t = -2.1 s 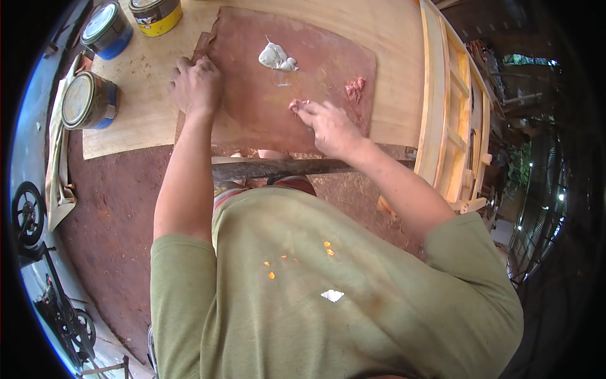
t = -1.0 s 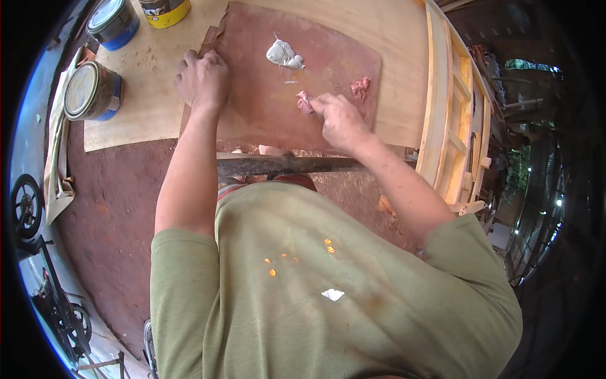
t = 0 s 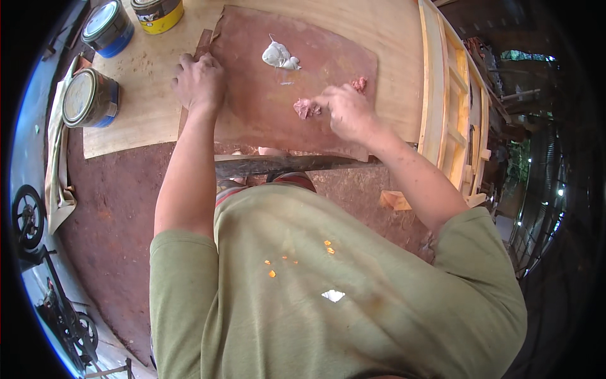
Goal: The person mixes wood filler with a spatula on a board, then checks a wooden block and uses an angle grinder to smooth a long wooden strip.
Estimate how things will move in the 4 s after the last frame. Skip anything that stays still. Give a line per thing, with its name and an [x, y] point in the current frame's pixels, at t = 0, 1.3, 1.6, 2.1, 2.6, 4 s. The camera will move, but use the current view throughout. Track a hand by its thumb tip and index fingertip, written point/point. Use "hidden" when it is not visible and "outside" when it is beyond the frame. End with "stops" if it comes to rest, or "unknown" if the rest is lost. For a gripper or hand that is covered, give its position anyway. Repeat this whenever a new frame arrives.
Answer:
metal putty spatula: [315, 104] [309, 112] [337, 87] [319, 69] [306, 82] [332, 125]
right hand: [331, 110]/[317, 103] [330, 121]/[308, 113] [340, 85]/[332, 76] [315, 64]/[308, 57] [311, 80]/[302, 76] [332, 119]/[329, 113]

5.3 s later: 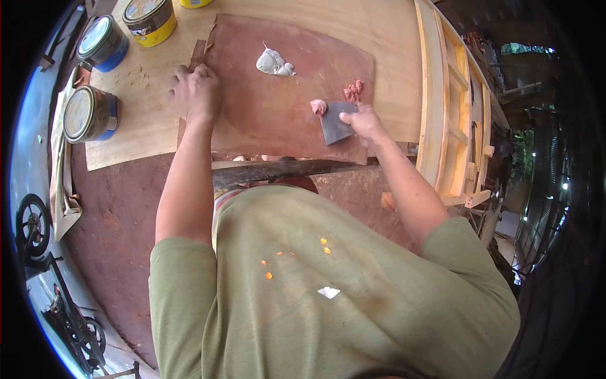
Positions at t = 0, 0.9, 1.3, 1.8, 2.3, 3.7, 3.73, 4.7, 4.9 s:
metal putty spatula: [337, 122] [308, 103] [301, 96] [299, 106] [306, 116] [298, 101] [297, 103] [302, 121] [307, 102]
lump of pink wood filler: [318, 107] [298, 101] [298, 103] [293, 101] [298, 106] [294, 104] [291, 102] [296, 105] [297, 106]
right hand: [338, 113]/[335, 109] [328, 115]/[308, 100] [321, 103]/[299, 92] [320, 118]/[296, 108] [317, 128]/[304, 123] [319, 108]/[298, 98] [318, 115]/[298, 104] [313, 134]/[299, 123] [324, 117]/[304, 110]

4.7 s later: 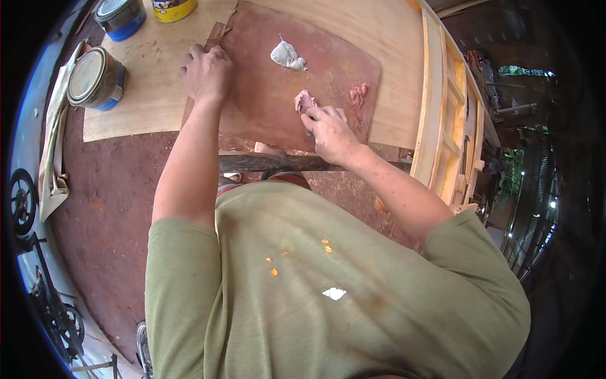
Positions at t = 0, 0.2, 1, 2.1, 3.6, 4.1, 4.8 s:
metal putty spatula: [309, 117] [315, 99] [318, 119] [314, 138] [319, 97] [322, 100] [312, 116]
lump of pink wood filler: [304, 101] [305, 103] [306, 106] [298, 113] [303, 102] stops
flat brown wooden stick: [212, 45] [211, 45] [215, 42] [223, 38] [216, 41] [216, 41] [211, 42]
right hand: [318, 131]/[305, 119] [331, 115]/[312, 107] [335, 125]/[317, 113] [320, 131]/[316, 123] [336, 105]/[317, 94] [342, 116]/[322, 102] [330, 129]/[310, 116]

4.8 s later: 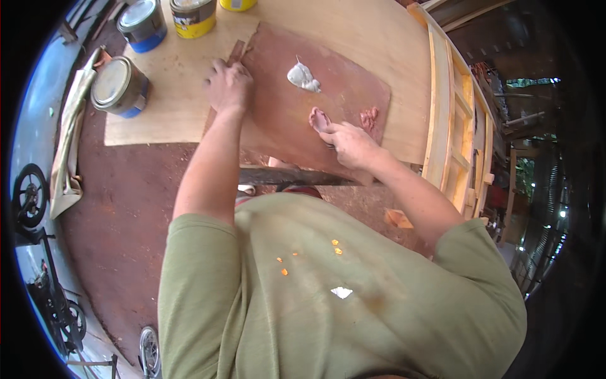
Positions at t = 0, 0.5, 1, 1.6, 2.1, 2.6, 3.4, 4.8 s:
metal putty spatula: [326, 132] [327, 110] [318, 121] [325, 144] [348, 154] [360, 171] [397, 190] [433, 298]
reddish-brown mixing board: [309, 102] [309, 102] [309, 102] [309, 102] [309, 102] [309, 102] [304, 99] [473, 176]
lump of pink wood filler: [318, 118] [320, 120] [315, 118] [317, 123] [317, 123] [317, 123] [317, 123] [487, 193]
flat brown wooden stick: [233, 60] [234, 59] [235, 58] [238, 58] [239, 10] outside outside hidden
left hand: [240, 66]/[235, 72] [240, 67]/[234, 72] [241, 67]/[236, 72] [236, 67]/[230, 74] [228, 32]/[221, 36] outside [270, 144]/[268, 150] [482, 196]/[486, 191]
right hand: [343, 144]/[324, 131] [347, 123]/[329, 113] [333, 133]/[314, 123] [336, 159]/[328, 143] [358, 154]/[350, 148] [364, 163]/[356, 158] [405, 193]/[400, 182] [436, 302]/[435, 299]

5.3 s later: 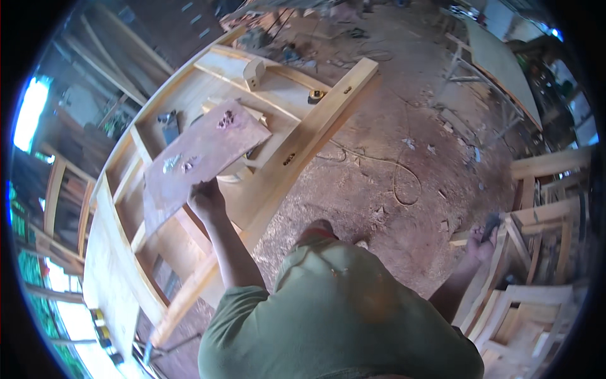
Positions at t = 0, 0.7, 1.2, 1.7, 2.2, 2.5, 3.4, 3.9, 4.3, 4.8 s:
metal putty spatula: [490, 226] [364, 67] [325, 49] [312, 42] [295, 61] [291, 60] [294, 61] [293, 64] [282, 75] [282, 77]
reddish-brown mixing board: [202, 159] [239, 72] [261, 48] [251, 49] [246, 90] [245, 91] [257, 85] [254, 87] [253, 78] [253, 78]
lump of pink wood filler: [191, 163] [238, 65] [270, 39] [259, 42] [251, 83] [251, 84] [266, 75] [264, 77] [262, 72] [262, 72]
curved wooden block with holes: [254, 73] hidden hidden [247, 87] [202, 165] [207, 158] [199, 157] stops
claw hammer: [213, 127] [213, 127] [213, 127] [213, 127] [213, 127] [213, 127] [213, 127] [196, 138] [202, 144] [202, 144]
yellow try square: [228, 145] [228, 145] [228, 145] [228, 145] [228, 145] [228, 145] [228, 145] [236, 162] stops
bunch of short wooden rails: [226, 113] [226, 113] [226, 113] [226, 113] [226, 113] [226, 113] [221, 112] [205, 123] [213, 131] [213, 131]
left hand: [193, 176]/[190, 163] [252, 81]/[252, 76] [282, 58]/[280, 53] [247, 93]/[239, 100] [202, 162]/[199, 173] [215, 151]/[204, 169] [254, 123]/[242, 128] [233, 131]/[224, 138] [265, 127]/[256, 132] [389, 237]/[391, 242]
right hand: [498, 230]/[496, 223] [377, 54]/[363, 55] [330, 39]/[323, 41] [316, 33]/[312, 35] [293, 52]/[290, 56] [289, 48]/[288, 52] [294, 54]/[291, 58] [293, 56]/[293, 61] [287, 67]/[287, 71] [293, 91]/[292, 95]

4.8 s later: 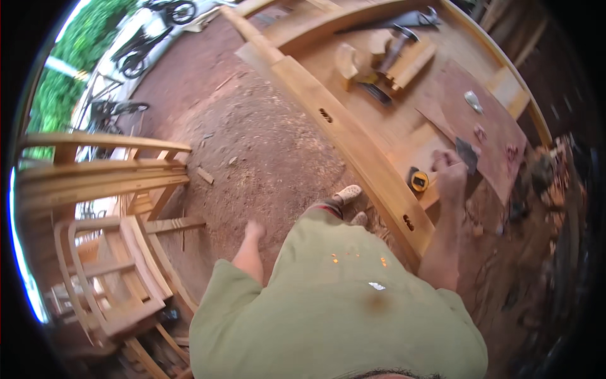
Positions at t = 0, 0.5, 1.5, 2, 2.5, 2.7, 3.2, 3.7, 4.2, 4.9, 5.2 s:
curved wooden block with holes: [347, 63] [347, 63] [347, 63] [347, 63] [347, 60] [429, 149] [429, 243] stops
left hand: [265, 224]/[262, 226] [285, 244]/[276, 243] [264, 251]/[263, 252] [335, 85]/[330, 81] [353, 54]/[355, 51] [423, 140]/[431, 141] [433, 239]/[429, 243] [431, 238]/[428, 242] stops
right hand: [436, 155]/[434, 155] [363, 174]/[375, 142] [330, 142]/[343, 111] [397, 234]/[424, 215] [399, 253]/[403, 249] [421, 245]/[427, 238] [426, 250]/[427, 249] [418, 248]/[423, 258] stops

